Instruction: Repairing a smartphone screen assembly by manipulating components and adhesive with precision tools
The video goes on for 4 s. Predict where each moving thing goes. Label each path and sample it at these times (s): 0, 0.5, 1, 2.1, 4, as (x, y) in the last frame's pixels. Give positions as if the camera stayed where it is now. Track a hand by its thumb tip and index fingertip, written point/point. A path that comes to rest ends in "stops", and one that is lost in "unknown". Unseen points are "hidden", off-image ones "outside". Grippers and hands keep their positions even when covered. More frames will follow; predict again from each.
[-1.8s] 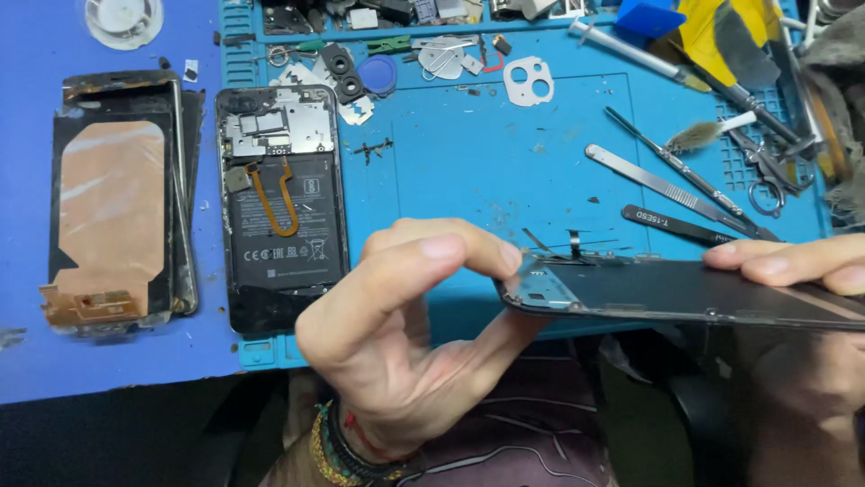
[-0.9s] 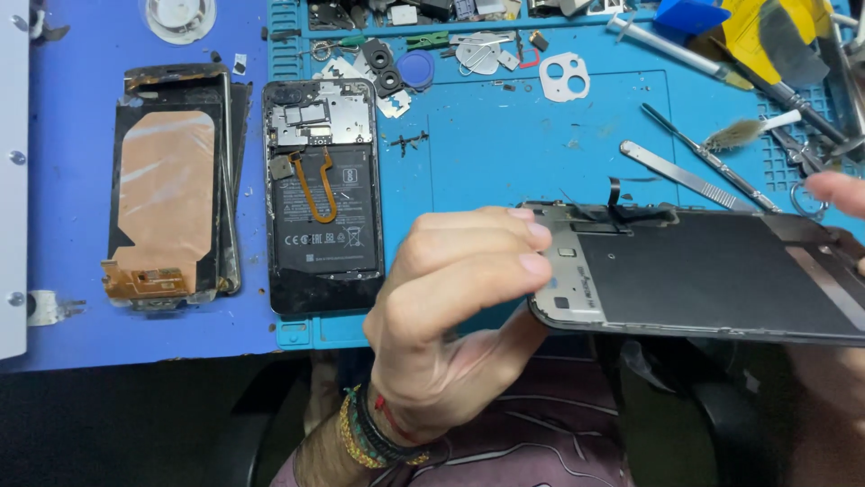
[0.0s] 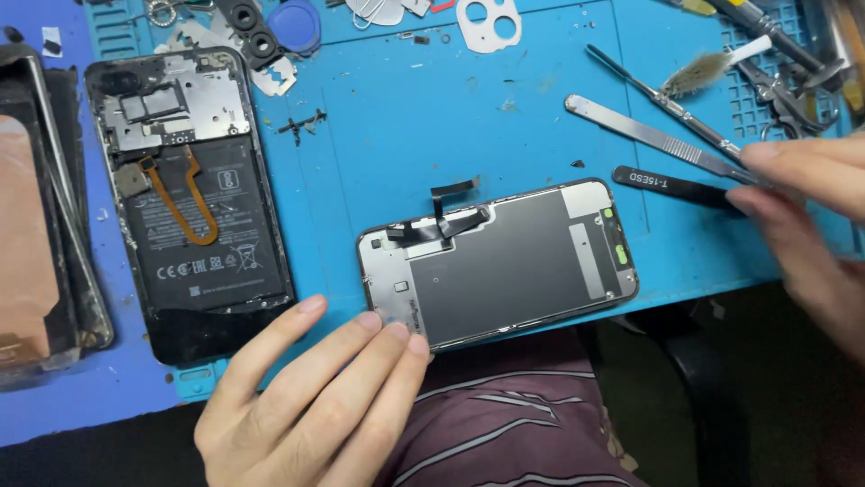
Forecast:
black phone screen assembly with flex cables: (497, 265) (479, 258) (478, 260) (472, 262) (422, 256)
left hand: (422, 343)/(430, 341) (451, 318)/(442, 274) (370, 203)/(396, 203) (353, 237)/(375, 231) (327, 193)/(333, 220)
right hand: (743, 230)/(738, 170) (736, 146)/(738, 102) (644, 206)/(630, 135) (800, 124)/(812, 75) unknown

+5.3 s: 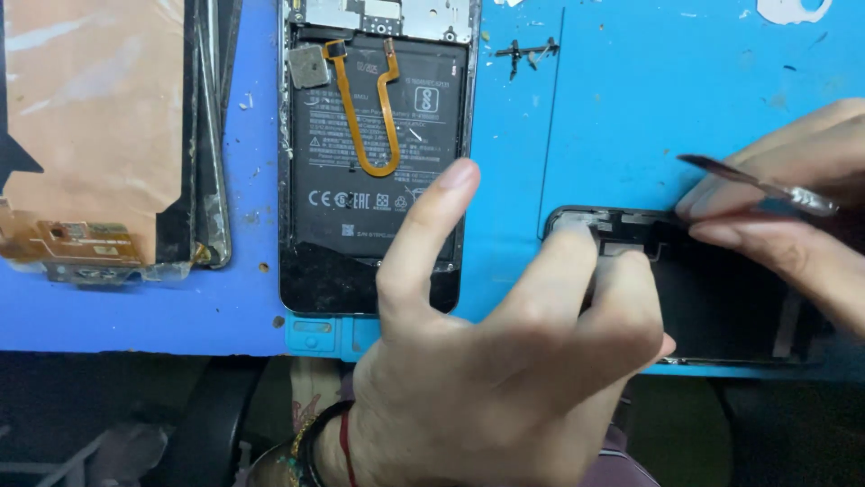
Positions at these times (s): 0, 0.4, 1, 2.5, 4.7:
black phone screen assembly with flex cables: (689, 287) (713, 287) (741, 300) (726, 303) (765, 319)
double-ended metal pry spatula: (831, 207) (817, 135) (800, 42) (767, 85) hidden
left hand: (673, 313)/(608, 291) (627, 236)/(610, 245) (613, 230)/(647, 248) (610, 246)/(640, 277) (673, 234)/(710, 218)
right hand: (768, 242)/(706, 217) (776, 158)/(747, 111) (847, 1)/(743, 44) (724, 126)/(730, 111) (861, 256)/(844, 213)

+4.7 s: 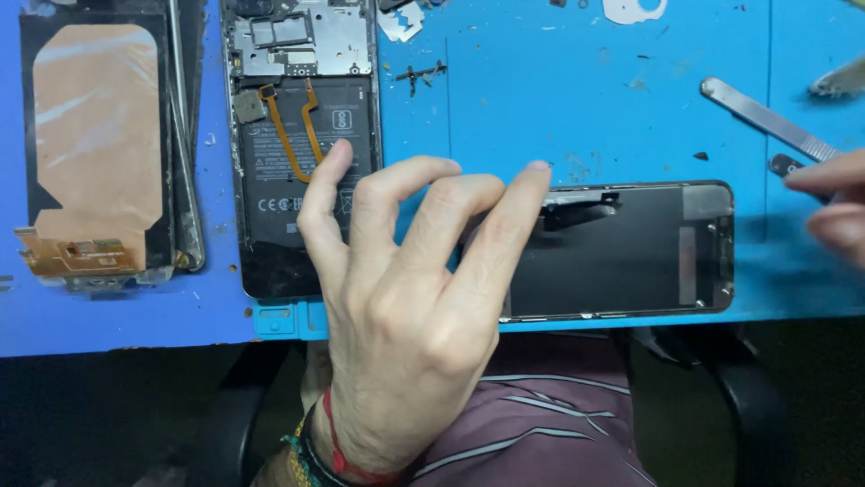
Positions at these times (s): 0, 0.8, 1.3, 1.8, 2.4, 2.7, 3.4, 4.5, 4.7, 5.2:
black phone screen assembly with flex cables: (599, 252) (587, 291) (587, 291) (587, 291) (587, 277) (586, 278) (583, 278) (585, 276) (588, 272) (591, 270)
double-ended metal pry spatula: hidden (748, 197) (730, 173) (724, 198) (709, 238) (676, 276) (734, 232) (690, 239) (692, 235) (722, 170)
left hand: (512, 192)/(537, 176) (456, 261)/(454, 204) (509, 259)/(542, 219) (543, 240)/(565, 218) (562, 224)/(549, 216) (547, 206)/(542, 225) (535, 246)/(508, 237) (549, 214)/(529, 231) (530, 204)/(545, 216) (530, 206)/(531, 246)
right hand: (801, 216)/(782, 178) (621, 209)/(614, 182) (600, 206)/(612, 184) (603, 208)/(595, 194) (619, 220)/(575, 206) (641, 250)/(572, 217) (606, 209)/(592, 156) (605, 232)/(557, 204) (604, 226)/(555, 207) (610, 221)/(596, 177)

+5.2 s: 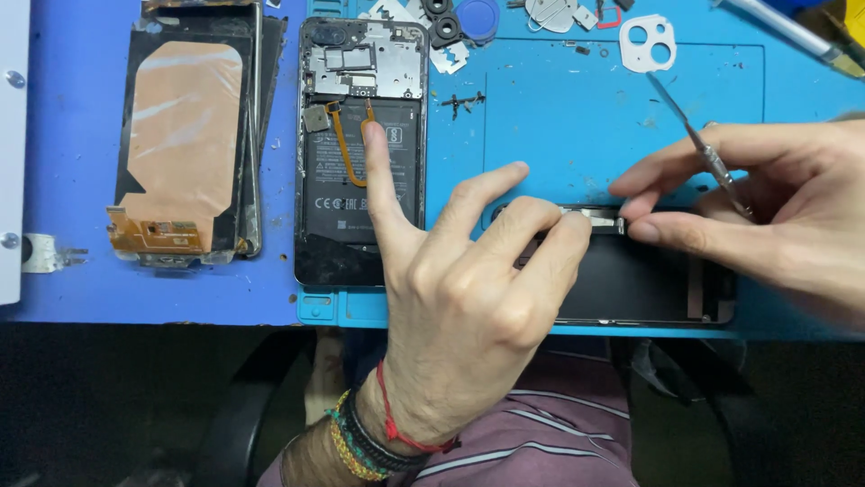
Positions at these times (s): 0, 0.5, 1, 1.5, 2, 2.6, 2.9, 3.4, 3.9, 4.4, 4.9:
black phone screen assembly with flex cables: (614, 265) (615, 267) (610, 263) (618, 264) (638, 242) (635, 247) (645, 250) (647, 252) (652, 254) (642, 248) (640, 251)
double-ended metal pry spatula: (730, 187) (723, 191) (702, 207) (716, 202) outside outside outside outside (863, 123) outside outside
left hand: (569, 200)/(566, 236) (573, 229)/(578, 232) (500, 185)/(519, 171) (564, 213)/(565, 238) (637, 319)/(650, 171) (678, 337)/(670, 183) (691, 335)/(675, 188) (684, 348)/(685, 186) (688, 345)/(697, 181) (682, 331)/(715, 159) (678, 339)/(680, 185)
right hand: (629, 228)/(618, 189) (641, 192)/(617, 189) (600, 229)/(603, 201) (620, 235)/(618, 205) outside outside (862, 119)/outside (847, 125)/outside (831, 125)/(840, 120) outside/(793, 109) outside

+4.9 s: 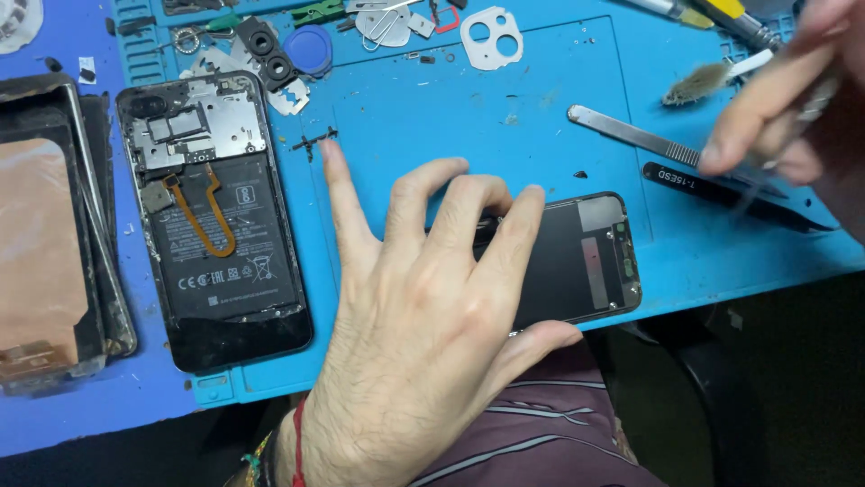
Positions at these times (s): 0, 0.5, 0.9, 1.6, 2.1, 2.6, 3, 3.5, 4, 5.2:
double-ended metal pry spatula: (804, 115) (775, 90) (759, 94) (745, 88) (731, 90) (707, 97) (696, 228) (623, 225) (637, 228) (630, 229)
left hand: (576, 346)/(530, 200) (574, 349)/(531, 199) (575, 351)/(533, 201) (575, 351)/(532, 204) (576, 350)/(532, 205) (573, 343)/(542, 204) (571, 339)/(539, 183) (557, 374)/(387, 117) (405, 230)/(391, 243) (409, 216)/(426, 246)
right hand: (817, 76)/(748, 90) (739, 99)/(732, 57) (718, 108)/(728, 72) (708, 100)/(716, 77) (691, 114)/(699, 86) (680, 109)/(674, 84) (604, 335)/(579, 159) (587, 332)/(550, 188) (597, 332)/(567, 183) (590, 336)/(565, 203)

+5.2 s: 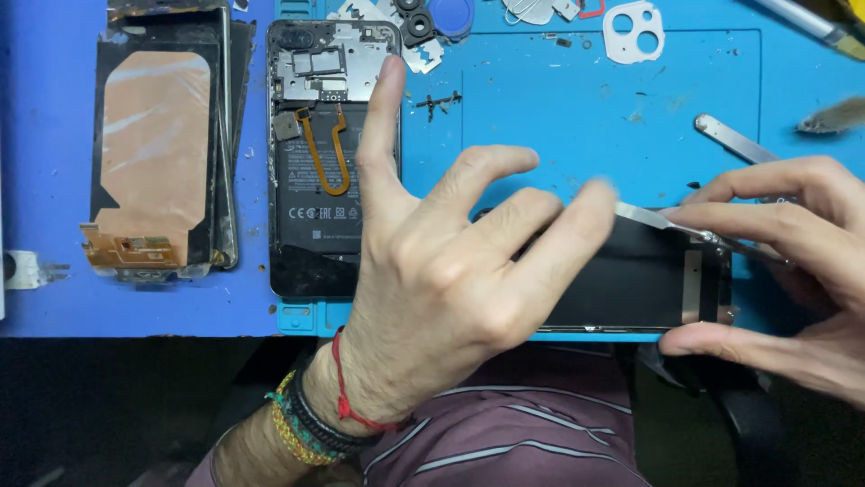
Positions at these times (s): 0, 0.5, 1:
left hand: (567, 184)/(562, 219) (553, 170)/(551, 227) (593, 229)/(543, 241)

